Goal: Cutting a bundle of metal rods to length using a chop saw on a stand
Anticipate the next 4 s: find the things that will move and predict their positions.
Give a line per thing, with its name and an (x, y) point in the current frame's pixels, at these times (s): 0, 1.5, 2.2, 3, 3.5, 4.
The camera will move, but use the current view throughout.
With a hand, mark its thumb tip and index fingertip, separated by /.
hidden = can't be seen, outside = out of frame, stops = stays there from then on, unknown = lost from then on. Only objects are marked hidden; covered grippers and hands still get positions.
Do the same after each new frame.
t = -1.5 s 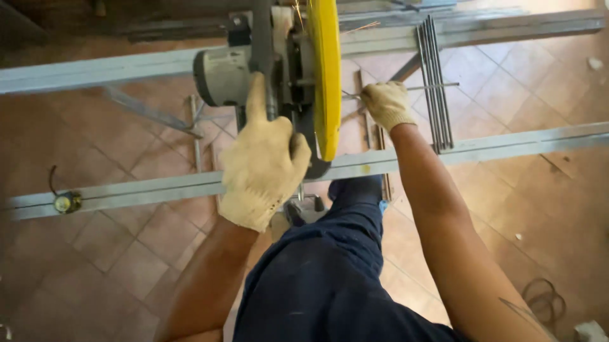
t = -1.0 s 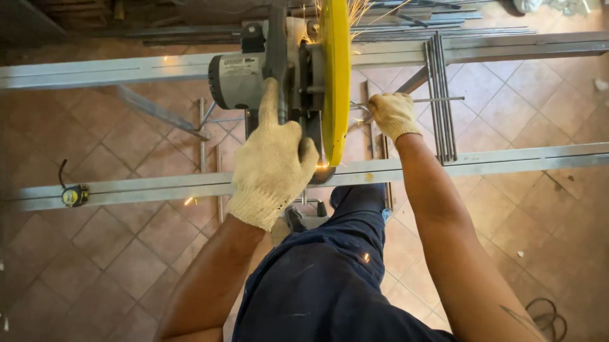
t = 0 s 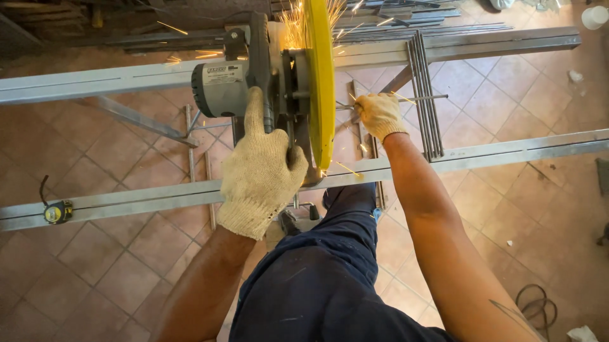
chop saw with yellow blade guard: (282, 92) (278, 101) (277, 75) (264, 59) (266, 57) (270, 58)
thin metal rod: (390, 102) (388, 119) (396, 57) (355, 41) (354, 19) hidden
left hand: (296, 150)/(280, 166) (287, 182)/(292, 166) (255, 64)/(266, 45) (239, 135)/(235, 139) (243, 136)/(242, 140) (246, 137)/(242, 140)
right hand: (357, 105)/(356, 106) (359, 110)/(360, 107) (378, 43)/(379, 34) (312, 19)/outside (312, 7)/outside outside

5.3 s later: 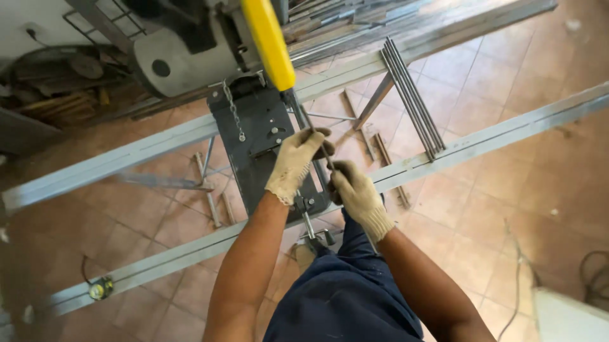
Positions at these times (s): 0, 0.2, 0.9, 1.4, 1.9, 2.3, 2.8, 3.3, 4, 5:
thin metal rod: (326, 157) (323, 165) (322, 173) (324, 176) (325, 171) (354, 179) (294, 194) (281, 205) (285, 199) (282, 196)
left hand: (328, 135)/(331, 131) (315, 132)/(322, 125) (312, 133)/(314, 131) (318, 134)/(315, 138) (319, 129)/(312, 126) (336, 193)/(332, 182) (291, 235)/(300, 227) (296, 233)/(304, 225) (293, 226)/(302, 222) (295, 226)/(295, 221)
right hand: (330, 175)/(326, 169) (331, 183)/(329, 176) (325, 183)/(320, 179) (322, 182)/(318, 180) (324, 181)/(322, 173) (359, 188)/(356, 182) (303, 209)/(296, 183) (269, 169)/(272, 164) (274, 161)/(280, 158) (270, 163)/(274, 161)

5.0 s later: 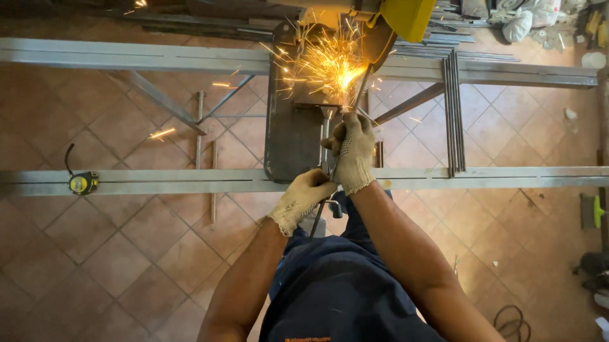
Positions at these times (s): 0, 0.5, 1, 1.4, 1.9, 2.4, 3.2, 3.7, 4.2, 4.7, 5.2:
chop saw with yellow blade guard: (319, 52) (319, 52) (319, 52) (319, 52) (319, 52) (305, 46) (312, 51) (325, 51) (321, 56) stops
thin metal rod: (341, 152) (338, 151) (355, 130) (464, 192) (448, 188) (453, 114) (443, 116) stops
left hand: (339, 184)/(333, 182) (339, 186)/(329, 181) (323, 87)/(306, 72) outside outside (283, 106)/(271, 108) (279, 120)/(273, 115) (300, 140)/(283, 131) (345, 199)/(345, 213) (336, 200)/(346, 207) (336, 195)/(350, 207)
right hand: (346, 115)/(345, 115) (345, 114)/(344, 117) (356, 121)/(348, 128) (464, 156)/(454, 157) (449, 169)/(446, 161) (451, 111)/(455, 111) (349, 129)/(359, 116) (356, 159)/(363, 157) (354, 158)/(361, 153) (352, 139)/(361, 129) (350, 140)/(358, 131)

